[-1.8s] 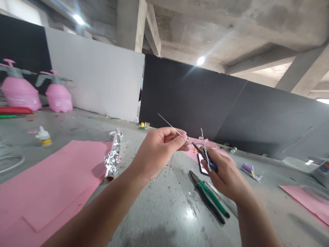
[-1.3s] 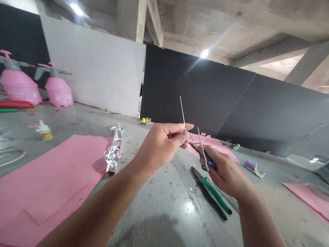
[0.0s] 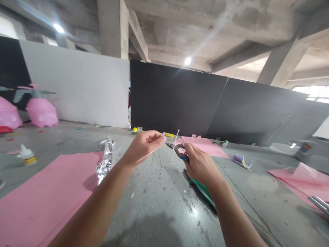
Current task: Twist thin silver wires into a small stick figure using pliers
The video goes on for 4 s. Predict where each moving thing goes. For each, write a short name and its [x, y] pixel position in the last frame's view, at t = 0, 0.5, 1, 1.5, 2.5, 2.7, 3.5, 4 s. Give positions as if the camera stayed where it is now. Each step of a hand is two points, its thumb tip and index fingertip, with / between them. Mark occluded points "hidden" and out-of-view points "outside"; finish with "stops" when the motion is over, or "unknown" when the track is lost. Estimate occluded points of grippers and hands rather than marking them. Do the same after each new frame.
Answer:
blue-handled pliers: [180, 153] [180, 155] [181, 156] [186, 153] [185, 155] [184, 156] [187, 155] [186, 154]
silver wire stick figure: [173, 145] [173, 149] [175, 147] [180, 143] [179, 141] [178, 140] stops
left hand: [167, 137]/[167, 143] [167, 150]/[166, 150] [166, 144]/[165, 149] [166, 137]/[166, 144] [169, 140]/[171, 142] [165, 143]/[173, 144] [173, 145]/[174, 146] [164, 141]/[171, 138]
right hand: [187, 157]/[182, 153] [189, 160]/[181, 154] [179, 161]/[178, 160] [182, 159]/[181, 159] [181, 159]/[180, 161] [181, 161]/[176, 163] [182, 159]/[183, 161] [184, 161]/[179, 163]

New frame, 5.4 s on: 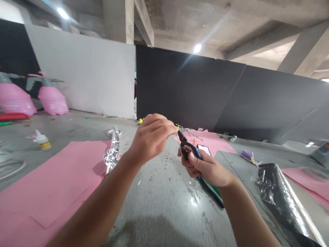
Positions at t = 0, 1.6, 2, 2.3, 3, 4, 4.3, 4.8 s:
blue-handled pliers: [189, 151] [194, 145] [192, 145] [188, 145] [186, 145] [185, 146] [187, 145] [193, 144]
silver wire stick figure: [185, 130] [190, 127] [190, 128] [188, 128] [185, 130] [183, 131] [185, 129] [192, 130]
left hand: [171, 131]/[179, 134] [176, 133]/[176, 136] [178, 130]/[179, 134] [174, 128]/[175, 134] [171, 130]/[174, 135] [170, 127]/[174, 131] [174, 129]/[174, 129] [166, 120]/[166, 132]
right hand: [188, 153]/[181, 157] [189, 150]/[186, 153] [188, 149]/[187, 153] [183, 148]/[181, 151] [181, 148]/[178, 148] [180, 149]/[178, 147] [182, 148]/[181, 148] [187, 146]/[187, 145]

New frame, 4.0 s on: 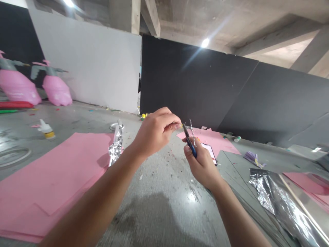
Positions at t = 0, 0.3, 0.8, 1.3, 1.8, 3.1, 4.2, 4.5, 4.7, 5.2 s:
blue-handled pliers: [191, 143] [193, 142] [199, 142] [192, 147] stops
silver wire stick figure: [190, 127] [193, 126] [200, 127] [191, 137] stops
left hand: [177, 122]/[181, 127] [181, 125]/[181, 124] [173, 115]/[172, 127] [176, 127]/[176, 137] [178, 133]/[176, 133] [178, 137]/[178, 130] [179, 131]/[182, 127] [180, 132]/[181, 129] [180, 131]/[182, 129] [180, 130]/[176, 119]
right hand: [185, 146]/[183, 144] [187, 145]/[186, 145] [193, 143]/[192, 142] [190, 153]/[191, 151] [191, 153]/[189, 148] [195, 152]/[193, 145] stops

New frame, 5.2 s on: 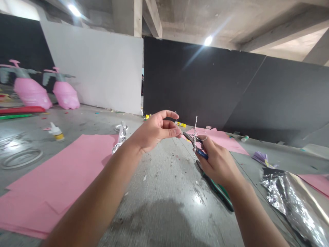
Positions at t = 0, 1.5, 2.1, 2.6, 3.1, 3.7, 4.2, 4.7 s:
silver wire stick figure: [194, 137] [196, 133] [199, 134] [196, 136] [196, 126] [197, 127] [194, 129] [199, 126]
left hand: [182, 130]/[178, 119] [182, 134]/[185, 123] [183, 124]/[184, 129] [178, 132]/[175, 120] [178, 126]/[186, 128] [178, 126]/[183, 137] [179, 135]/[176, 139] [179, 124]/[179, 123]
right hand: [198, 152]/[197, 147] [193, 153]/[197, 155] [197, 153]/[202, 153] [196, 154]/[198, 152] [195, 148]/[189, 152] [193, 149]/[197, 151] [191, 149]/[192, 151] [194, 144]/[194, 147]

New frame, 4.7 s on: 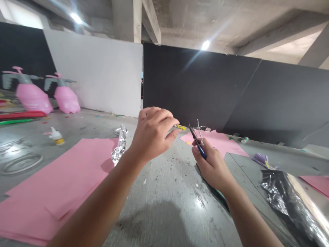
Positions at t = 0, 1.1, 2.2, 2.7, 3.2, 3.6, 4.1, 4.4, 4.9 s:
blue-handled pliers: [199, 145] [196, 147] [197, 149] [189, 153] [188, 148] [190, 149] [195, 145] [194, 146] [193, 148]
silver wire stick figure: [197, 129] [194, 139] [195, 139] [191, 129] [189, 132] [190, 131] [192, 127] [193, 129] [192, 130]
left hand: [178, 127]/[178, 127] [173, 131]/[172, 126] [183, 134]/[181, 139] [174, 130]/[177, 135] [176, 130]/[175, 140] [178, 138]/[176, 142] [172, 134]/[180, 125] [174, 121]/[174, 134] [179, 129]/[181, 138]
right hand: [193, 147]/[194, 149] [199, 152]/[197, 143] [192, 153]/[191, 147] [183, 149]/[179, 156] [183, 151]/[182, 157] [185, 150]/[182, 155] [189, 148]/[187, 153] [188, 149]/[187, 151] [187, 150]/[185, 153]

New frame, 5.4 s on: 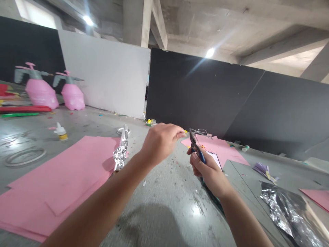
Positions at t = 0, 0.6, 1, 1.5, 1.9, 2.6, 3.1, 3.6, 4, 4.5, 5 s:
blue-handled pliers: [197, 149] [200, 150] [199, 150] [201, 150] [199, 151] [202, 148] [202, 148] [203, 149] [202, 148] [200, 151] [198, 198]
silver wire stick figure: [197, 132] [201, 132] [199, 132] [200, 132] [200, 133] [202, 130] [203, 128] [202, 131] [201, 131] [199, 133] [186, 174]
left hand: [185, 133]/[184, 137] [183, 130]/[184, 141] [186, 140]/[186, 144] [184, 132]/[179, 138] [183, 132]/[184, 143] [182, 133]/[186, 138] [185, 132]/[189, 142] [186, 136]/[186, 141] [185, 137]/[185, 134] [182, 135]/[179, 143] [172, 176]/[169, 187]
right hand: [192, 152]/[189, 157] [194, 153]/[192, 154] [193, 152]/[190, 156] [195, 152]/[192, 157] [193, 154]/[193, 157] [196, 151]/[195, 157] [196, 151]/[195, 155] [196, 151]/[194, 155] [196, 151]/[196, 157] [194, 153]/[192, 152] [194, 201]/[193, 184]

